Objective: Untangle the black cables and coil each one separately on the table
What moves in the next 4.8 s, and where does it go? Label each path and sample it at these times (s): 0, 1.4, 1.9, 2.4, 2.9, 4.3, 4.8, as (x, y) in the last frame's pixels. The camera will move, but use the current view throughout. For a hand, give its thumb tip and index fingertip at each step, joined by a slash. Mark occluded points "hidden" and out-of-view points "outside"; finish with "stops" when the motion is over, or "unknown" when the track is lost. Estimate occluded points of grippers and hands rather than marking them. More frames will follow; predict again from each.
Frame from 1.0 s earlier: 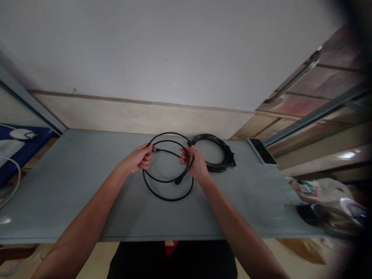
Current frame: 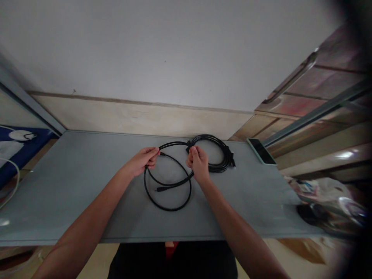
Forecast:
black HDMI cable: (169, 175) (170, 159) (162, 163) (165, 185) (165, 181) (165, 187) (166, 167)
left hand: (160, 148)/(159, 155) (156, 149)/(157, 144) (151, 143)/(154, 143) (160, 150)/(162, 157) (161, 151)/(163, 152) (167, 157)/(164, 162) (156, 149)/(152, 156)
right hand: (193, 146)/(192, 152) (197, 147)/(193, 154) (183, 152)/(182, 150) (171, 163)/(168, 154) (176, 156)/(173, 154) (167, 167)/(164, 158) (180, 154)/(181, 157)

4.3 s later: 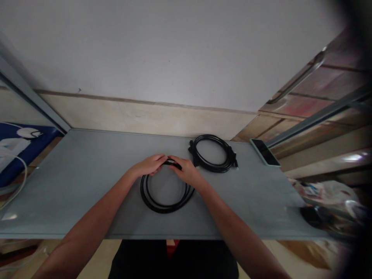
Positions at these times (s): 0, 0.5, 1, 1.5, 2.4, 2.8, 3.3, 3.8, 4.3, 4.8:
black HDMI cable: (167, 186) (168, 166) (168, 181) (170, 163) (168, 156) (172, 152) (168, 154) (168, 153) (162, 151) (149, 153)
left hand: (169, 157)/(166, 162) (159, 148)/(154, 155) (168, 158)/(165, 162) (159, 150)/(154, 156) (154, 147)/(148, 155) (153, 151)/(154, 146) (153, 144)/(153, 140) (151, 143)/(146, 148) (145, 144)/(146, 137) (136, 144)/(136, 142)
right hand: (169, 167)/(166, 157) (183, 153)/(183, 157) (175, 160)/(172, 165) (190, 147)/(189, 155) (189, 148)/(195, 158) (198, 143)/(190, 142) (188, 149)/(188, 148) (188, 149)/(187, 140) (183, 152)/(183, 142) (167, 149)/(165, 144)

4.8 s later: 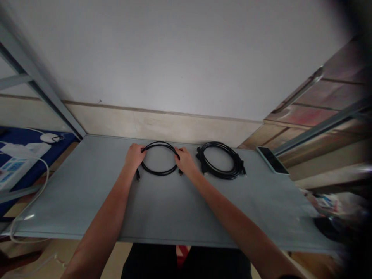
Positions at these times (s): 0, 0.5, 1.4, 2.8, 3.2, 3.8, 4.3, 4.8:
black HDMI cable: (160, 159) (159, 158) (151, 157) (145, 154) stops
black HDMI cable: (221, 160) (221, 160) (221, 160) (220, 158) (216, 160) (213, 157) (193, 166) (185, 183)
left hand: (146, 150)/(146, 148) (146, 149)/(145, 145) (150, 155)/(146, 145) (200, 178)/(201, 179) (193, 168)/(195, 167) (189, 156)/(188, 156) (181, 155)/(178, 160) (179, 162)/(177, 167)
right hand: (176, 155)/(174, 150) (175, 157)/(175, 147) (162, 153)/(159, 144) (208, 161)/(208, 164) (197, 160)/(200, 160) (188, 167)/(191, 164) (200, 167)/(197, 162) (196, 160)/(190, 157)

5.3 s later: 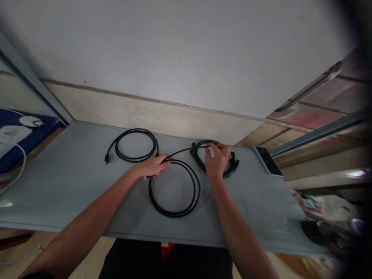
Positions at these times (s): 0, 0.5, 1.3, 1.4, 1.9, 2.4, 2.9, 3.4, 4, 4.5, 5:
black HDMI cable: (175, 184) (178, 182) (181, 185) (180, 184) (187, 181) (193, 183) (182, 182) (180, 175) (185, 171) (171, 183) (171, 177)
left hand: (172, 162)/(173, 163) (172, 161)/(176, 158) (172, 158)/(174, 155) (171, 158)/(172, 157) (163, 171)/(158, 171) (145, 165)/(146, 165) (171, 159)/(175, 157) (157, 151)/(159, 151) (141, 138)/(148, 134) (162, 148)/(165, 147) (150, 138)/(152, 138)
right hand: (207, 148)/(208, 143) (214, 154)/(212, 148) (201, 153)/(188, 149) (195, 160)/(184, 152) (193, 164)/(192, 165) (206, 162)/(203, 159) (193, 161)/(189, 157) (195, 162)/(189, 157) (208, 156)/(204, 150) (194, 156)/(190, 148) (196, 158)/(191, 152)

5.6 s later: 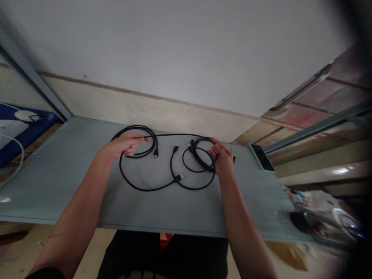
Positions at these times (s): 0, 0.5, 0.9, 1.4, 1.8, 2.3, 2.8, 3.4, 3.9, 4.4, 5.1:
black HDMI cable: (177, 161) (180, 164) (177, 168) (176, 168) (172, 173) (178, 170) (180, 167) (174, 183) (174, 177) (172, 164) (176, 168)
left hand: (147, 140)/(149, 142) (156, 143)/(165, 144) (157, 134)/(156, 127) (161, 136)/(164, 134) (164, 142)/(163, 132) (154, 134)/(155, 135) (158, 140)/(154, 143) (169, 150)/(171, 147) (154, 137)/(156, 137) (138, 126)/(139, 126) (158, 143)/(157, 139)
right hand: (216, 144)/(213, 140) (229, 144)/(226, 142) (203, 146)/(200, 143) (201, 147)/(198, 143) (196, 154)/(189, 146) (208, 153)/(201, 148) (215, 146)/(209, 140) (190, 154)/(185, 150) (201, 155)/(194, 151) (215, 152)/(209, 144) (207, 145)/(200, 147)

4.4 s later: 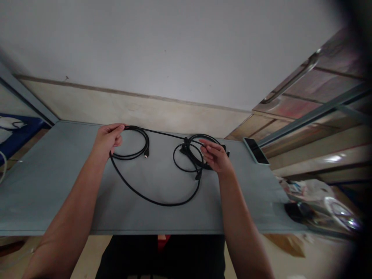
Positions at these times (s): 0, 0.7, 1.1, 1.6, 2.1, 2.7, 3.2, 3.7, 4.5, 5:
black HDMI cable: (164, 164) (168, 168) (175, 175) (173, 171) (168, 167) (168, 167) (173, 171) (167, 169) (168, 167) (165, 170)
left hand: (126, 127)/(127, 127) (149, 143)/(148, 139) (166, 153)/(162, 146) (156, 145)/(153, 149) (143, 139)/(139, 139) (139, 142)/(143, 139) (158, 145)/(157, 133) (124, 123)/(128, 130) (127, 131)/(133, 133) (131, 127)/(132, 117)
right hand: (207, 149)/(201, 141) (198, 142)/(192, 145) (191, 145)/(184, 148) (200, 142)/(197, 145) (209, 142)/(208, 145) (216, 141)/(213, 141) (219, 144)/(213, 146) (202, 150)/(200, 148) (232, 144)/(231, 143) (195, 154)/(195, 153)

